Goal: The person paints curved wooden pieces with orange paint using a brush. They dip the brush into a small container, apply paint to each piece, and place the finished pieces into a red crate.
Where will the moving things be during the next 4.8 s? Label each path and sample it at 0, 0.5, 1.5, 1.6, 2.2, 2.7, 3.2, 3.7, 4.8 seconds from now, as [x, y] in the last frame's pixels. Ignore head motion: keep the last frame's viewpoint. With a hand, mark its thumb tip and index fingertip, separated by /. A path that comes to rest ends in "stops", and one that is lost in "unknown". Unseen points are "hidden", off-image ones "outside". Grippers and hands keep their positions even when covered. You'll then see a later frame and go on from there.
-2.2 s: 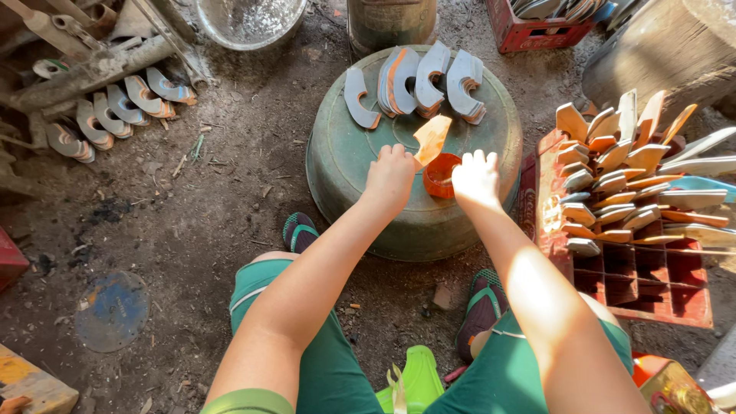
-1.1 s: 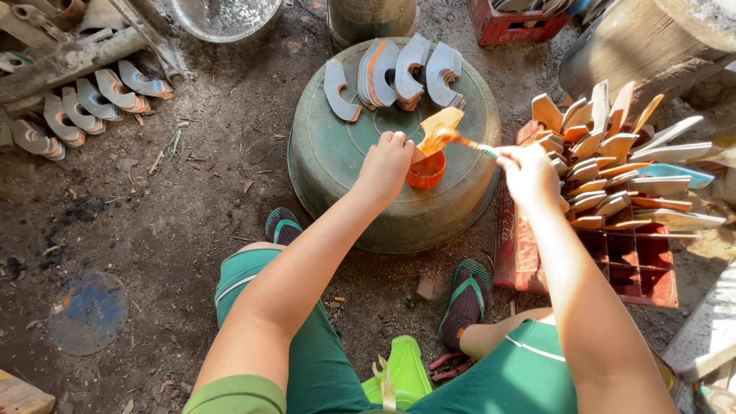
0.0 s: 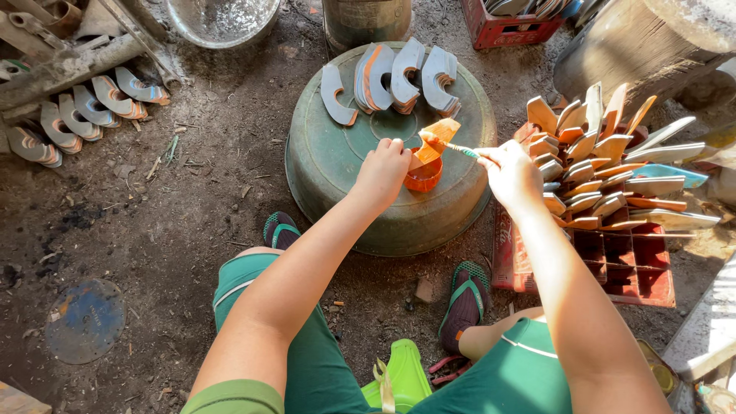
orange curved wooden piece: [434, 141] [436, 144] [435, 138] [431, 135] [428, 135] [424, 141] [423, 136] [414, 129] [414, 109]
green and white toothbrush: [453, 146] [466, 140] [483, 139] [464, 146] [463, 138] [446, 141] [467, 130] [455, 135] [445, 138]
left hand: [396, 173]/[403, 159] [395, 173]/[405, 158] [395, 170]/[406, 151] [394, 169]/[404, 148] [395, 169]/[401, 152] [394, 178]/[398, 162] [388, 178]/[396, 157] [382, 165]/[391, 151] [398, 163]/[391, 139]
right hand: [483, 157]/[481, 150] [488, 157]/[488, 150] [497, 157]/[499, 151] [489, 159]/[490, 154] [482, 158]/[485, 155] [468, 158]/[468, 154] [485, 152]/[485, 147] [479, 154]/[478, 147] [466, 156]/[465, 149]

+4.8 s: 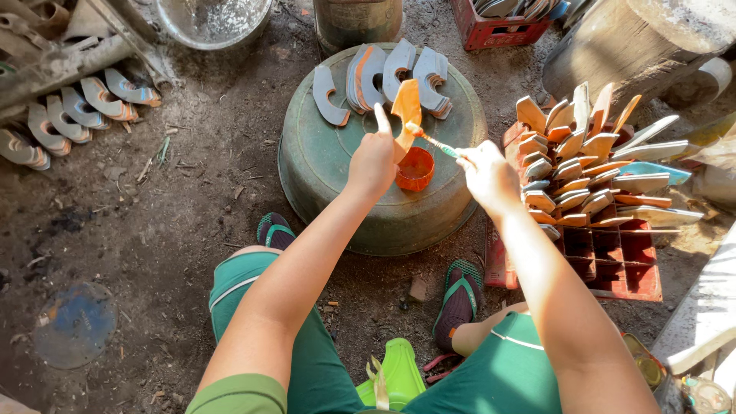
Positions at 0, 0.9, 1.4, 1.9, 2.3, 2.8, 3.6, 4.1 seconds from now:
orange curved wooden piece: [407, 115] [425, 114] [450, 106] [440, 120] [444, 184] [396, 164] [396, 137] [400, 137]
green and white toothbrush: [437, 143] [492, 108] [492, 109] [466, 118] [466, 173] [454, 132] [443, 156] [451, 164]
left hand: [392, 168]/[385, 144] [435, 164]/[383, 106] [449, 169]/[399, 105] [402, 152]/[412, 107] [407, 194]/[433, 157] [369, 197]/[369, 176] [375, 173]/[371, 159] [373, 166]/[377, 158]
right hand: [458, 161]/[457, 154] [453, 143]/[453, 143] [450, 143]/[444, 132] [460, 162]/[472, 120] [459, 199]/[480, 118] [469, 157]/[474, 141] [464, 161]/[466, 159] [471, 179]/[468, 164]

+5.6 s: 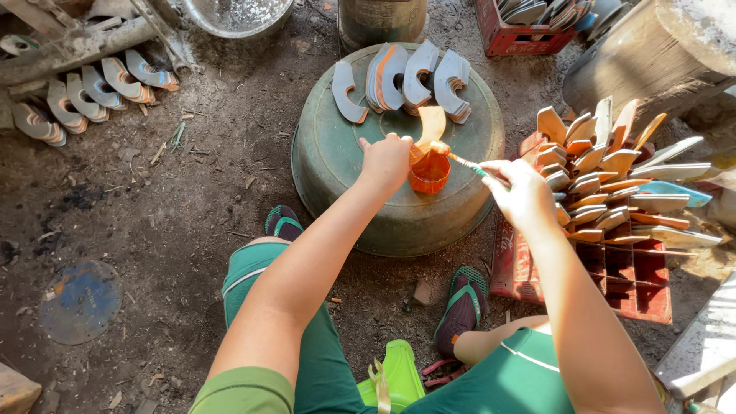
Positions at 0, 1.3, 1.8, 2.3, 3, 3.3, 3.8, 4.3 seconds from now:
orange curved wooden piece: [429, 131] [446, 155] [449, 163] [443, 152] [446, 154] [405, 134] [410, 130] [423, 132]
green and white toothbrush: [462, 161] [483, 160] [489, 152] [483, 161] [501, 134] [480, 132] [444, 139] [455, 131]
left hand: [399, 160]/[404, 148] [408, 174]/[422, 151] [407, 180]/[425, 158] [407, 175]/[421, 147] [413, 182]/[420, 155] [400, 138]/[410, 142] [399, 133]/[420, 136] [415, 136]/[433, 138]
right hand: [482, 179]/[483, 164] [509, 173]/[506, 159] [512, 169]/[509, 154] [513, 178]/[509, 163] [526, 152]/[524, 137] [505, 150]/[502, 140] [458, 165]/[456, 146] [465, 160]/[460, 142]

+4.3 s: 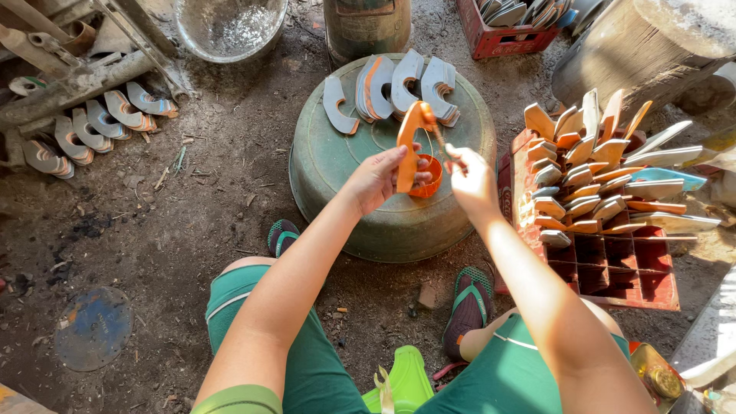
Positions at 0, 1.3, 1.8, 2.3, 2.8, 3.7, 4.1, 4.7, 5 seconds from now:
orange curved wooden piece: [407, 140] [408, 126] [407, 127] [404, 125] [407, 126] [385, 110] [397, 117] [392, 119] [390, 117]
green and white toothbrush: [439, 137] [440, 134] [452, 132] [471, 120] [471, 119] [463, 137] [456, 126] [453, 133] [463, 128]
left hand: [399, 145]/[418, 145] [398, 131]/[420, 132] [394, 131]/[418, 134] [390, 130]/[415, 133] [392, 130]/[417, 137] [367, 116]/[397, 119] [377, 121]/[409, 125] [372, 119]/[404, 127] [370, 116]/[402, 124]
right hand: [451, 164]/[445, 148] [450, 160]/[452, 144] [459, 154]/[461, 142] [481, 150]/[484, 132] [479, 145]/[480, 129] [474, 156]/[467, 147] [461, 154]/[464, 134] [471, 157]/[466, 136] [485, 153]/[480, 134]

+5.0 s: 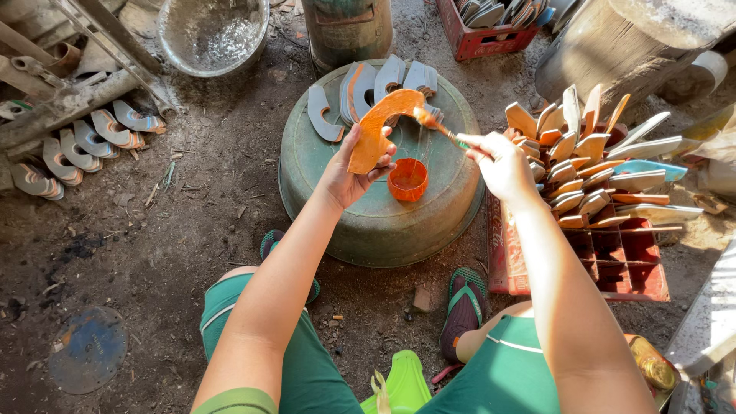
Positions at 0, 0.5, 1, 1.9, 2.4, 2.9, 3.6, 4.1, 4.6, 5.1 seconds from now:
orange curved wooden piece: [374, 124] [365, 120] [380, 127] [409, 119] [455, 54] [631, 256] [586, 267] [591, 238] [569, 269] [563, 268]
green and white toothbrush: [446, 132] [450, 126] [426, 132] [419, 185] [443, 184] stops
left hand: [353, 125]/[387, 130] [347, 121]/[375, 125] [372, 134]/[391, 135] [386, 167]/[385, 122] [451, 120]/[450, 69] [605, 283]/[580, 223] [586, 271]/[566, 263] [569, 266]/[550, 234] [566, 297]/[541, 254] [568, 271]/[531, 257]
right hand: [469, 156]/[463, 138] [470, 153]/[462, 137] [445, 157]/[441, 142] [422, 166]/[428, 152] [473, 200]/[492, 166] [656, 336]/[677, 323] [588, 273]/[596, 260] outside [591, 302]/[604, 287] [577, 278]/[579, 275]

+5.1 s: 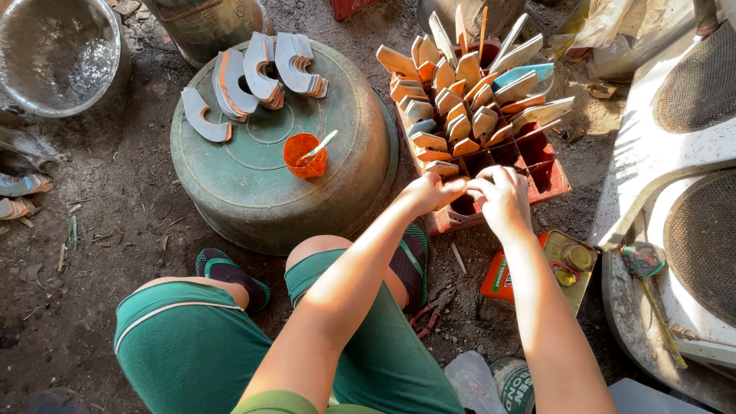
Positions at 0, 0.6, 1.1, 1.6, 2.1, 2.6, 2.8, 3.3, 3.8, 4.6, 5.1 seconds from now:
orange curved wooden piece: [460, 186] [452, 189] [454, 186] [458, 183] [461, 183] [457, 184] [454, 185] [445, 179] [444, 177] [447, 176] [450, 178]
left hand: [465, 188]/[437, 187] [441, 190]/[435, 184] [442, 193]/[437, 189] [438, 191]/[434, 180] [448, 188]/[450, 176] [444, 186]/[438, 181] [442, 187]/[437, 180] [436, 187]/[439, 183] [429, 192]/[436, 187] [432, 187]/[437, 181] [438, 185]/[436, 179]
right hand: [470, 192]/[470, 188] [467, 185]/[468, 182] [468, 189]/[466, 181] [474, 187]/[477, 178] [475, 183]/[475, 175] [479, 185]/[474, 179] [485, 178]/[483, 178] [449, 182]/[451, 175] [449, 188]/[451, 176] [459, 176]/[458, 166] [468, 184]/[464, 172]

